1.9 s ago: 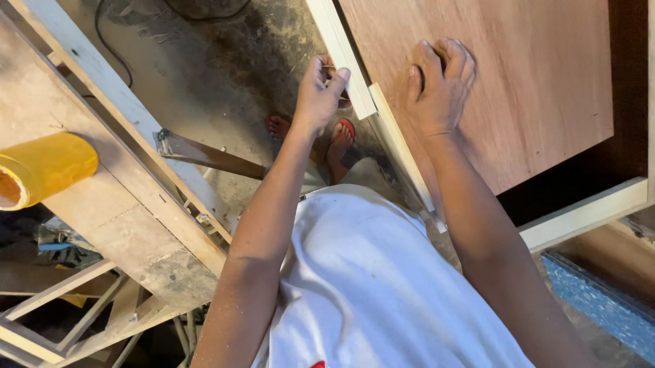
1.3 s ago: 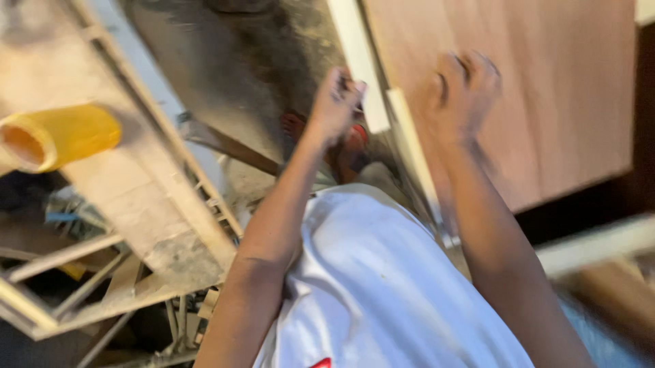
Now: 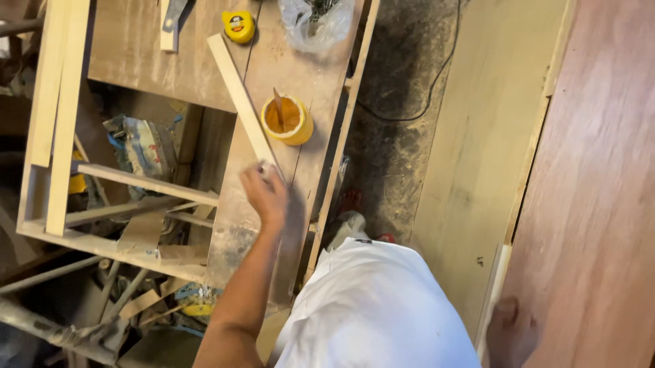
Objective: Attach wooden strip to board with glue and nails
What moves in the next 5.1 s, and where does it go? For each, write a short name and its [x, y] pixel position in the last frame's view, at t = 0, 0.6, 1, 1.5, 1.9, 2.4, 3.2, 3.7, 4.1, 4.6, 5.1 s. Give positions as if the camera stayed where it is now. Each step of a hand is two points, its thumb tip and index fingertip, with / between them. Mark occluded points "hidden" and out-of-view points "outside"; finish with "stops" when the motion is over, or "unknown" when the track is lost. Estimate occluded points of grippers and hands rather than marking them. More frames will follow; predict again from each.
long wooden strip: [246, 107] [258, 129] stops
short wooden strip: [494, 302] [490, 307] [492, 303] [493, 305] [493, 301] [491, 301] [384, 243] [310, 203] [240, 205] [226, 195] [280, 213]
glue applicator stick: [278, 106] [278, 106] [278, 106] [278, 106] [278, 106] [278, 106] [278, 106] [278, 106] [281, 100] [291, 99] [292, 104]
left hand: [271, 173]/[266, 169] [509, 275]/[500, 245] [512, 298]/[512, 274] [512, 298]/[519, 254] [512, 286]/[517, 255] [508, 276]/[514, 245] [347, 213]/[348, 208] [271, 196]/[263, 178] [209, 224]/[194, 203] [210, 219]/[189, 208] [258, 265]/[247, 268]
right hand: [508, 310]/[514, 308] outside outside outside outside outside outside [370, 169]/[368, 148] [280, 100]/[291, 87] [301, 104]/[308, 98] [311, 108]/[316, 102]

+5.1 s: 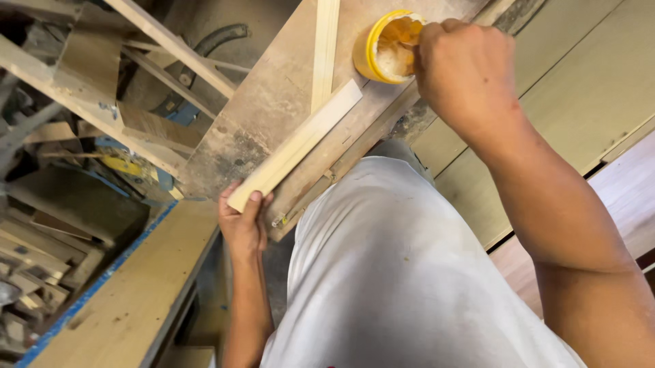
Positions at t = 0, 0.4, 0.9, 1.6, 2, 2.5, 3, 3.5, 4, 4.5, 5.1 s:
short wooden strip: [297, 145] [313, 162] [295, 169] [295, 169] [295, 169] [295, 169] [295, 169] [295, 169] [323, 146] [312, 156] [306, 164]
yellow glue jar: [389, 48] [389, 48] [389, 48] [410, 69] [417, 75] [438, 79] [462, 73] [419, 53] [401, 100] stops
glue applicator stick: [407, 39] [405, 49] [407, 44] [413, 78] [416, 99] [425, 96] [439, 99] [461, 83] [435, 88] [427, 93] [406, 142]
left hand: [257, 199]/[240, 193] [277, 213]/[265, 206] [382, 124]/[334, 67] [404, 84]/[394, 57] [405, 87]/[396, 64] [415, 89]/[408, 76] [428, 92]/[423, 75] [411, 85]/[360, 55] [324, 197]/[292, 176] [310, 196]/[300, 169] [292, 220]/[290, 186]
right hand: [432, 65]/[442, 61] [421, 61]/[435, 62] [421, 62]/[437, 63] [438, 99]/[445, 98] [427, 112]/[439, 119] [437, 109]/[445, 117] [459, 107]/[455, 112] [506, 104]/[496, 107] [459, 122]/[452, 121] [438, 129]/[439, 132] [427, 179]/[417, 166]

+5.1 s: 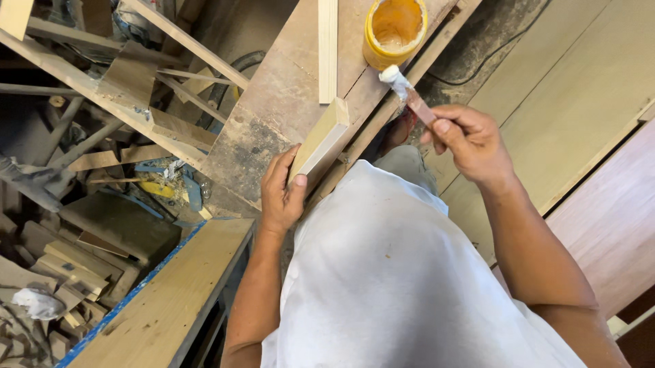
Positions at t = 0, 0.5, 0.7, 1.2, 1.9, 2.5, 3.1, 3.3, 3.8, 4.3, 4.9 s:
short wooden strip: [318, 143] [324, 147] [324, 150] [322, 149] [320, 152] [322, 157] [243, 171] [260, 164] [284, 159] [281, 157] [290, 157]
glue applicator stick: [411, 99] [383, 124] [382, 129] [379, 123] [389, 115] [380, 130] [385, 114] [370, 114] [346, 111] [354, 114] [347, 118]
left hand: [303, 182]/[300, 151] [306, 184]/[304, 152] [305, 182]/[303, 153] [304, 185]/[301, 155] [304, 187]/[304, 160] [305, 192]/[307, 163] [275, 177]/[234, 159] [282, 174]/[242, 165] [299, 167]/[269, 165] [297, 165]/[266, 161] [303, 161]/[274, 156]
right hand: [436, 129]/[425, 118] [418, 146]/[407, 139] [415, 150]/[405, 142] [413, 141]/[402, 134] [423, 139]/[417, 124] [415, 152]/[408, 136] [414, 148]/[405, 133] [397, 142]/[385, 129] [370, 136]/[359, 125] [376, 142]/[369, 121] [376, 147]/[367, 136]

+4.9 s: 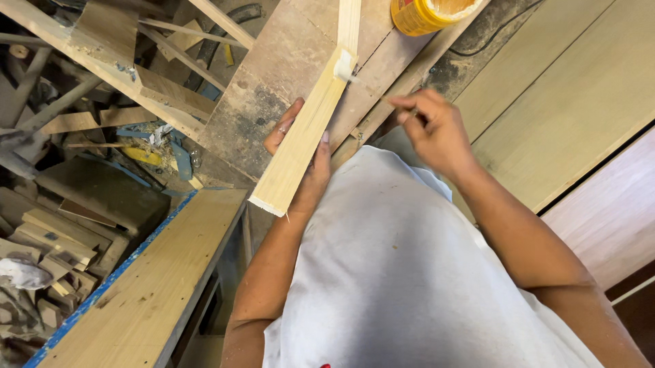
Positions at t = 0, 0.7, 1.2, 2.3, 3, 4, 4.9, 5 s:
short wooden strip: [304, 131] [305, 128] [309, 126] [343, 120] [336, 122] [301, 158] [646, 181] [634, 180]
glue applicator stick: [370, 89] [375, 67] [370, 69] [379, 152] [377, 161] outside [536, 36] [536, 36]
left hand: [325, 138]/[292, 131] [326, 139]/[294, 124] [328, 136]/[297, 119] [363, 130]/[330, 107] [354, 130]/[325, 112] [331, 175]/[302, 140] [622, 181]/outside [613, 180]/[654, 171]
right hand: [400, 124]/[393, 111] [402, 94]/[391, 84] [393, 94]/[383, 83] [417, 179]/[401, 166] [420, 190]/[404, 177] [497, 30]/outside [529, 244]/[535, 237] [530, 244]/[542, 231]

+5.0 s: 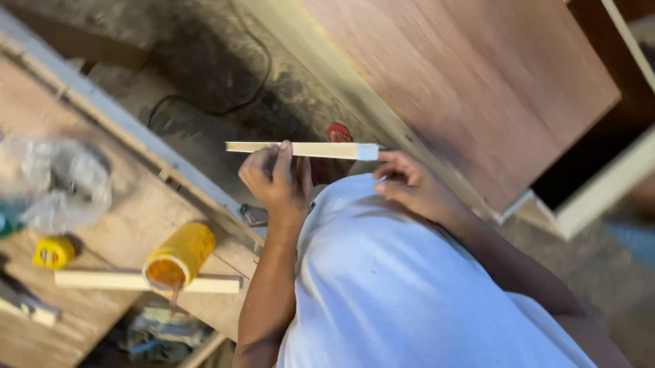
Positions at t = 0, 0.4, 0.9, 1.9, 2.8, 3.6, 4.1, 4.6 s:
short wooden strip: [302, 149] [346, 144] [398, 166] [416, 159] [454, 183] [457, 188] [449, 174] [449, 174]
reddish plywood board: [476, 87] [476, 87] [476, 87] [520, 139] [513, 166] [505, 163] [484, 164] [436, 128]
left hand: [305, 159]/[289, 148] [352, 150]/[356, 153] [368, 170]/[382, 165] [393, 160]/[396, 145] [424, 164]/[424, 167] [425, 160]/[423, 164] [404, 147]/[413, 125] [411, 140]/[416, 128]
right hand: [379, 195]/[378, 162] [403, 168]/[397, 168] [433, 208]/[442, 193] [546, 172]/[552, 165] [542, 180]/[546, 170] [537, 178]/[543, 165] [526, 229]/[543, 212] [479, 219]/[503, 214]

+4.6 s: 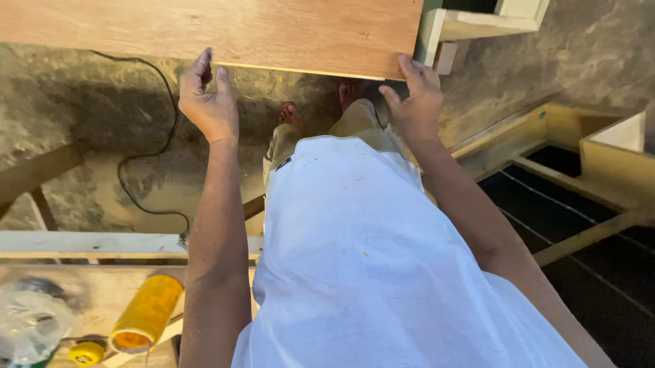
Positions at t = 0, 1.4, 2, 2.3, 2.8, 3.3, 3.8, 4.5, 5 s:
reddish plywood board: [246, 31] [212, 27] [210, 23] [213, 21] [213, 22] [211, 23] [197, 25] [201, 27] [214, 24]
left hand: [219, 74]/[206, 58] [210, 72]/[188, 46] [204, 58]/[195, 58] [205, 64]/[198, 63] [205, 65]/[196, 66] [206, 65]/[197, 65] [202, 69]/[202, 65] [203, 69]/[201, 67] [207, 66]/[198, 65]

